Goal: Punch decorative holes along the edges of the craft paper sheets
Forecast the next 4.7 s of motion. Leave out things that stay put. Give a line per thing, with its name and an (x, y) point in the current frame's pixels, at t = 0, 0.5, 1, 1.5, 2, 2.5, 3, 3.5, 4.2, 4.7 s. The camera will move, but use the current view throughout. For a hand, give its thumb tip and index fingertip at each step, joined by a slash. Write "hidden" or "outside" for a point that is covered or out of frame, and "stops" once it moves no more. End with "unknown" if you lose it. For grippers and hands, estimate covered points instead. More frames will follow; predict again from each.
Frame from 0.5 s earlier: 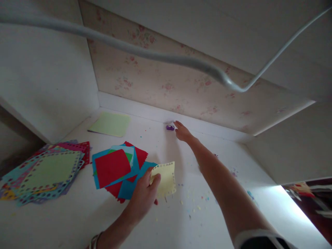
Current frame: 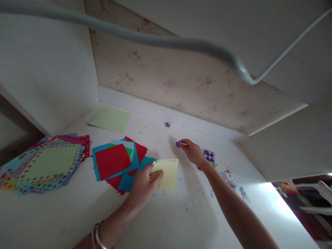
pale yellow paper sheet with punched edges: (165, 174) (164, 173) (163, 173) (164, 176) (166, 181) stops
small purple craft punch: (179, 144) (181, 169) (179, 169) (178, 171) (176, 178) (174, 179) (174, 179) (175, 179) (188, 180) (205, 150)
left hand: (163, 170)/(161, 172) (164, 170)/(161, 168) (162, 170)/(159, 168) (164, 173)/(161, 171) stops
right hand: (181, 145)/(178, 143) (182, 171)/(179, 165) (180, 171)/(177, 166) (180, 172)/(177, 168) (178, 174)/(173, 175) (176, 177)/(173, 178) (175, 178)/(173, 178) (173, 178)/(174, 178) (189, 179)/(184, 176) (208, 150)/(202, 149)

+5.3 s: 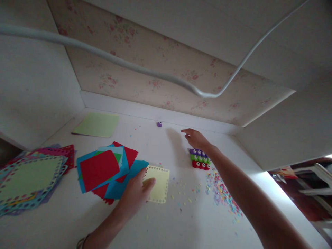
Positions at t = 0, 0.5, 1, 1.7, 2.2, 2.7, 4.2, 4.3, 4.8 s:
small purple craft punch: (159, 124) (159, 124) (160, 130) (173, 175) (172, 176) (169, 177) (187, 184) (189, 184) (198, 144)
right hand: (187, 136)/(181, 131) (164, 129)/(161, 123) (161, 131)/(158, 130) (176, 178)/(173, 172) (174, 178)/(172, 173) (171, 180)/(167, 175) (185, 183)/(182, 181) (185, 184)/(182, 184) (199, 145)/(195, 142)

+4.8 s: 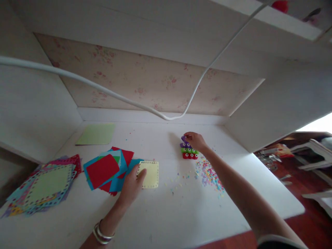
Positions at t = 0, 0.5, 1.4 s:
right hand: (185, 139)/(182, 137) (185, 139)/(180, 138) (179, 192)/(175, 191)

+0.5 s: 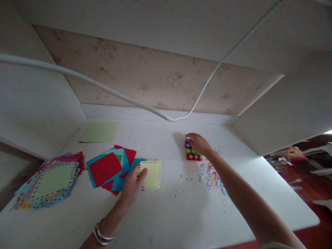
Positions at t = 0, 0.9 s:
right hand: (190, 140)/(185, 138) (182, 196)/(178, 193)

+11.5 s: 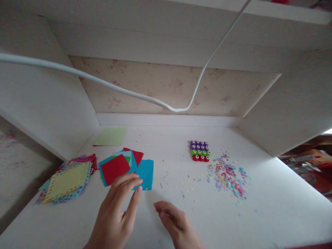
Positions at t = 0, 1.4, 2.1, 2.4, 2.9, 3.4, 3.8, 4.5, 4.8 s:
small purple craft punch: (202, 143) (202, 143) (202, 143) (200, 140) (174, 128) (167, 126) stops
small purple craft punch: (198, 142) (198, 142) (198, 142) (196, 140) (171, 128) (164, 127) stops
small purple craft punch: (193, 142) (193, 142) (193, 142) (191, 139) (168, 129) (160, 127) stops
cluster of purple, green and red craft punches: (200, 152) (200, 152) (200, 152) (196, 149) (172, 135) (167, 133) stops
left hand: (135, 194)/(135, 180) (142, 189)/(142, 180) (200, 167)/(189, 149) (202, 160)/(193, 142) (176, 143)/(170, 132) (165, 139)/(160, 131) (154, 162)/(151, 165) (146, 166)/(147, 166) (153, 172)/(153, 173)
right hand: (160, 212)/(154, 209) (161, 179)/(156, 179) (212, 140)/(209, 140) (205, 138)/(200, 142) (178, 127)/(175, 131) (176, 124)/(175, 124) (176, 159)/(169, 166) (204, 157)/(203, 154) (161, 172)/(157, 174)

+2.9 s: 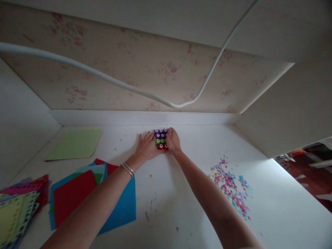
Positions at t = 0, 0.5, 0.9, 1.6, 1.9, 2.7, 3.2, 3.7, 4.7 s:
small purple craft punch: (165, 131) (156, 128) stops
small purple craft punch: (161, 131) (152, 128) stops
small purple craft punch: (156, 131) (147, 129) stops
cluster of purple, green and red craft punches: (162, 140) (156, 136) stops
blue paper sheet: (118, 201) (118, 201) (118, 201) (118, 201) (118, 201) (118, 201) (115, 207) (132, 191) (152, 185)
stack of red, blue and green paper sheets: (75, 194) (75, 194) (75, 194) (75, 194) (75, 194) (75, 194) (81, 191) (84, 190) (87, 186)
left hand: (167, 151)/(160, 135) (153, 146)/(146, 135) (135, 191)/(131, 195) (124, 195)/(126, 193) (134, 203)/(135, 201) (107, 191)/(99, 182) (98, 190)/(96, 177) (98, 187)/(94, 177) (104, 187)/(100, 180)
right hand: (170, 129)/(166, 133) (167, 126)/(165, 125) (167, 190)/(157, 199) (205, 177)/(202, 170) (144, 209)/(139, 208) (134, 212)/(133, 198) (129, 228)/(128, 205) (139, 206)/(142, 197) (144, 198)/(150, 182)

